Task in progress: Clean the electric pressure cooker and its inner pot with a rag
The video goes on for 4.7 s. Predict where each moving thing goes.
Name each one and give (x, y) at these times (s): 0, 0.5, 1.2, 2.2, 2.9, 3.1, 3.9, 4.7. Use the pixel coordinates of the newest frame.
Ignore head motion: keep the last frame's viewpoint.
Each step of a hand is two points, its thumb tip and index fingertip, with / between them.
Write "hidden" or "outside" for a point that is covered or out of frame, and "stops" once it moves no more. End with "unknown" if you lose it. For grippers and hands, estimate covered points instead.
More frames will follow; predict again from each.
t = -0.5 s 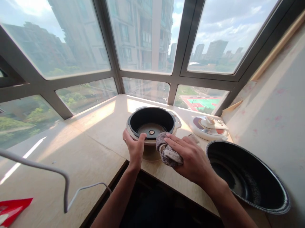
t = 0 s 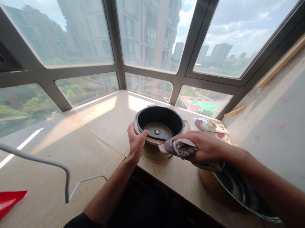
gray cleaning rag: (185, 149) (204, 146) (169, 155) (185, 147) (193, 134) (191, 141) (164, 162) (168, 151)
electric pressure cooker body: (156, 132) (157, 132) (154, 131) (153, 131) (151, 130) (150, 130) (148, 131) (148, 129)
right hand: (184, 152)/(174, 143) (201, 147)/(192, 134) (164, 158)/(179, 148) (184, 145)/(182, 129) (192, 136)/(181, 126) (186, 135)/(181, 125) (167, 151)/(171, 147) (168, 148)/(179, 140)

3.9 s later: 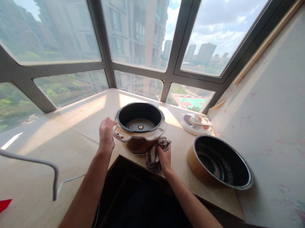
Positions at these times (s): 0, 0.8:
gray cleaning rag: (156, 155) (160, 144)
right hand: (159, 145)/(163, 141) (159, 141)/(169, 134)

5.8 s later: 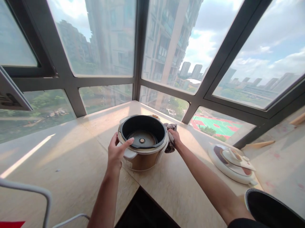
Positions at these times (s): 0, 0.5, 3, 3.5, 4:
gray cleaning rag: (171, 137) (171, 152) (221, 189) (220, 208) hidden
electric pressure cooker body: (143, 141) (141, 138) (167, 152) (165, 151) (170, 153)
left hand: (134, 138)/(125, 132) (128, 133)/(124, 126) (155, 129)/(149, 129) (159, 126)/(151, 125) (256, 182)/(245, 168)
right hand: (167, 130)/(168, 131) (171, 144)/(171, 145) (212, 179)/(218, 179) (233, 196)/(225, 196) unknown

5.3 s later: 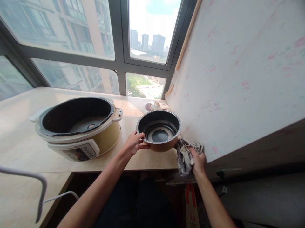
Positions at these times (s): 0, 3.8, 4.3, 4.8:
inner pot with black lining: (159, 131) (54, 100) (77, 108) (84, 117)
left hand: (146, 139)/(144, 133) (13, 103)/(24, 99) unknown
right hand: (188, 147)/(190, 147) (92, 96)/(99, 84) (100, 106)/(104, 99) (108, 113)/(111, 109)

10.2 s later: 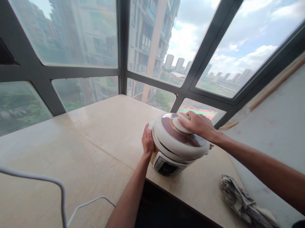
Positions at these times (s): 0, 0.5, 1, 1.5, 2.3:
right hand: (179, 120)/(186, 118) (176, 122)/(182, 119) (175, 122)/(177, 120) (174, 124)/(175, 121) (175, 125)/(172, 121)

